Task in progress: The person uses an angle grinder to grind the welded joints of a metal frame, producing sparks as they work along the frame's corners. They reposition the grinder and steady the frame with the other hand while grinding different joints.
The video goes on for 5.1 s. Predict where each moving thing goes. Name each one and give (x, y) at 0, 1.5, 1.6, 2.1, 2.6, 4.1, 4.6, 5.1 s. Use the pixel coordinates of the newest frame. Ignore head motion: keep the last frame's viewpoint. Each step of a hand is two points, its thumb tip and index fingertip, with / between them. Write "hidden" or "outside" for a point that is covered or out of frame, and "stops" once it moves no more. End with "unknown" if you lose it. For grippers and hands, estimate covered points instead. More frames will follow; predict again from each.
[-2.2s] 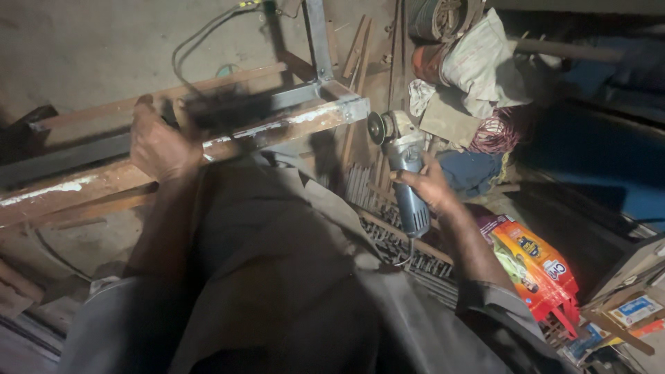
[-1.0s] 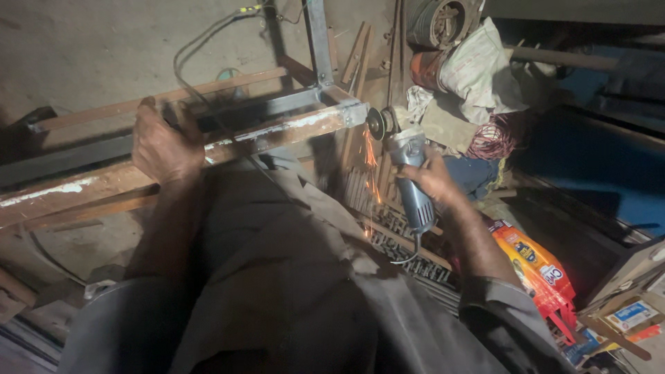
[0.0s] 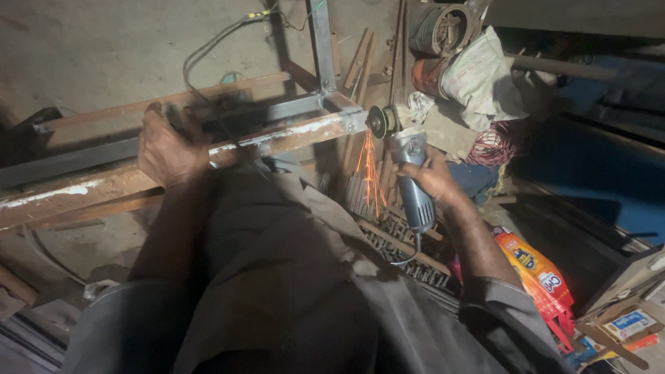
blue-grey angle grinder: (410, 161) (412, 181) stops
left hand: (193, 89)/(147, 79) (196, 104)/(153, 93) (195, 105)/(153, 94) (193, 108)/(153, 96) (192, 109)/(150, 99) (186, 115)/(147, 100) (187, 117)/(146, 100) (187, 118)/(149, 105)
right hand: (387, 163)/(398, 141) (389, 184)/(398, 159) (390, 184)/(397, 162) (391, 183)/(398, 157) (390, 181)/(400, 156) (395, 184)/(401, 161) (386, 188)/(396, 165) (390, 187)/(399, 166)

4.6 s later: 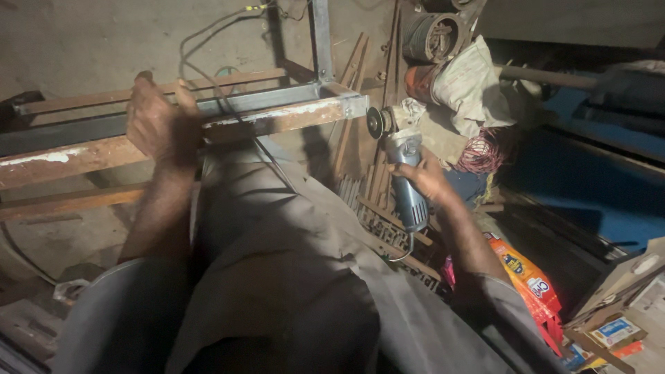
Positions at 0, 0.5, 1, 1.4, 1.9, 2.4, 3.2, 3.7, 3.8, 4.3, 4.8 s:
left hand: (180, 62)/(138, 37) (181, 64)/(140, 43) (179, 62)/(137, 40) (177, 65)/(137, 44) (179, 64)/(135, 42) (176, 59)/(129, 37) (173, 56)/(128, 34) (168, 43)/(127, 33) (169, 48)/(125, 36) (171, 51)/(124, 32) (169, 41)/(124, 31)
right hand: (383, 161)/(393, 142) (387, 163)/(395, 145) (381, 159)/(392, 138) (385, 159)/(390, 139) (380, 157)/(392, 135) (384, 162)/(392, 141) (384, 157)/(397, 135) (378, 152)/(391, 133) (375, 149)/(385, 130) stops

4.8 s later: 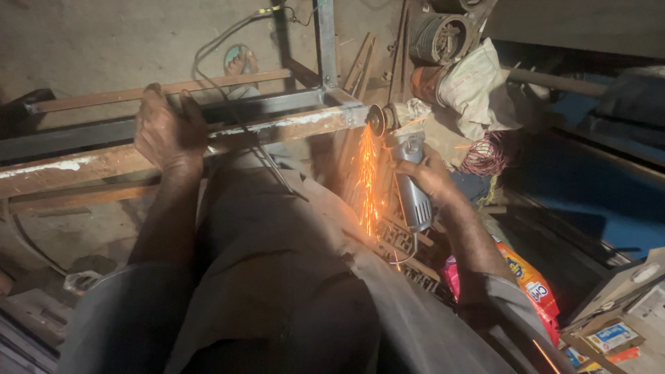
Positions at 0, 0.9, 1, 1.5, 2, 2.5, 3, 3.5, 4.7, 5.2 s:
left hand: (187, 60)/(144, 51) (187, 66)/(145, 47) (189, 66)/(144, 47) (187, 65)/(141, 46) (184, 65)/(142, 48) (183, 69)/(141, 51) (180, 67)/(138, 51) stops

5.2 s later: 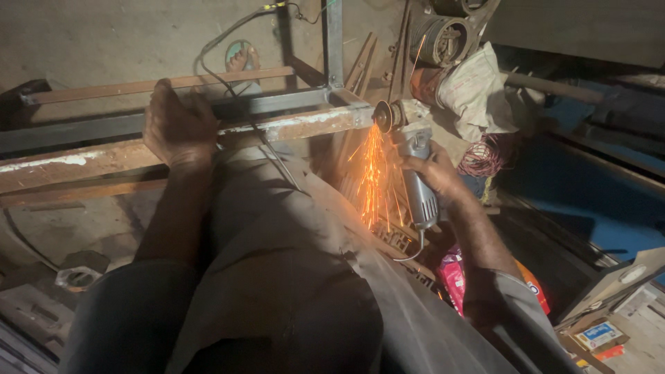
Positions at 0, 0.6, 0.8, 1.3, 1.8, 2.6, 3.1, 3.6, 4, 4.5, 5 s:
blue-grey angle grinder: (417, 158) (416, 157) (416, 156) (413, 161) (405, 181) (421, 187) (414, 195) (383, 193) (351, 161) (330, 156) (311, 157)
left hand: (200, 68)/(159, 55) (198, 67)/(157, 52) (199, 63)/(155, 49) (191, 71)/(163, 65) (220, 72)/(180, 58) (287, 152)/(305, 123) (276, 156)/(303, 122) (314, 153)/(319, 122) (317, 132)/(319, 93) (347, 141)/(372, 102) (364, 125)/(381, 117)
right hand: (396, 158)/(405, 140) (390, 155)/(399, 139) (390, 152)/(398, 136) (394, 161)/(401, 141) (388, 183)/(392, 176) (444, 179)/(421, 167) (430, 195)/(412, 182) (391, 180)/(384, 170) (351, 143)/(342, 142) (331, 152)/(326, 145) (313, 150)/(308, 143)

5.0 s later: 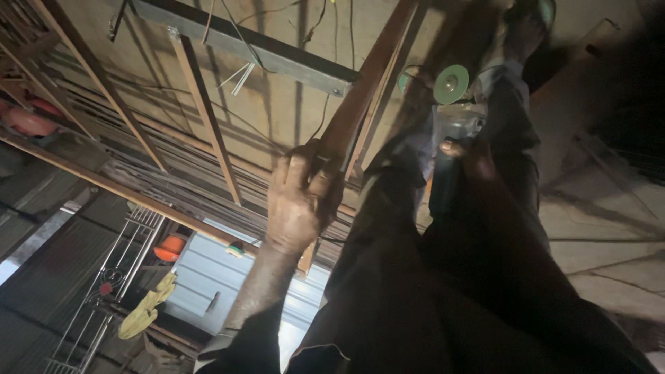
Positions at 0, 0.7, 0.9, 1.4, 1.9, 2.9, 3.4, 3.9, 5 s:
blue-grey angle grinder: (453, 140) (455, 150) (460, 163) (420, 195) (426, 218) (383, 233) (400, 215) (380, 232) (395, 220)
left hand: (335, 177)/(336, 155) (344, 167)/(305, 140) (345, 169)/(312, 142) (332, 232)/(291, 203) (329, 228)/(303, 203) (311, 224)/(296, 216) (315, 222)/(299, 212) (308, 224)/(299, 220) (314, 223)/(301, 217)
right hand: (439, 140)/(445, 121) (431, 138)/(418, 154) (424, 144)/(415, 146) (391, 191)/(396, 158) (401, 227)/(413, 175) (371, 240)/(371, 200) (385, 227)/(389, 180) (366, 239)/(369, 197) (382, 230)/(384, 188)

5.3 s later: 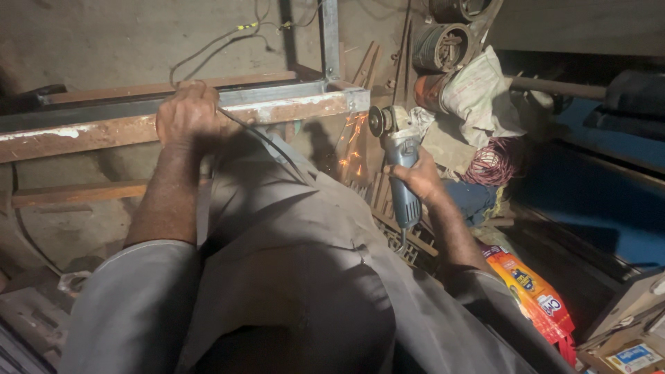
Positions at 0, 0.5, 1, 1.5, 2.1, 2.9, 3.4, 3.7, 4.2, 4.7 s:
left hand: (266, 107)/(224, 84) (258, 97)/(222, 81) (266, 101)/(222, 83) (266, 103)/(221, 79) (270, 101)/(219, 73) (264, 82)/(216, 80) (270, 85)/(214, 83) (272, 98)/(214, 85) (267, 90)/(212, 85) (272, 99)/(211, 87)
right hand: (377, 162)/(389, 140) (376, 159)/(390, 135) (369, 154)/(385, 128) (371, 158)/(383, 133) (380, 157)/(393, 133) (376, 152)/(387, 127) (373, 146)/(384, 126) (372, 147)/(379, 123) (374, 150)/(383, 130) (374, 146)/(382, 127)

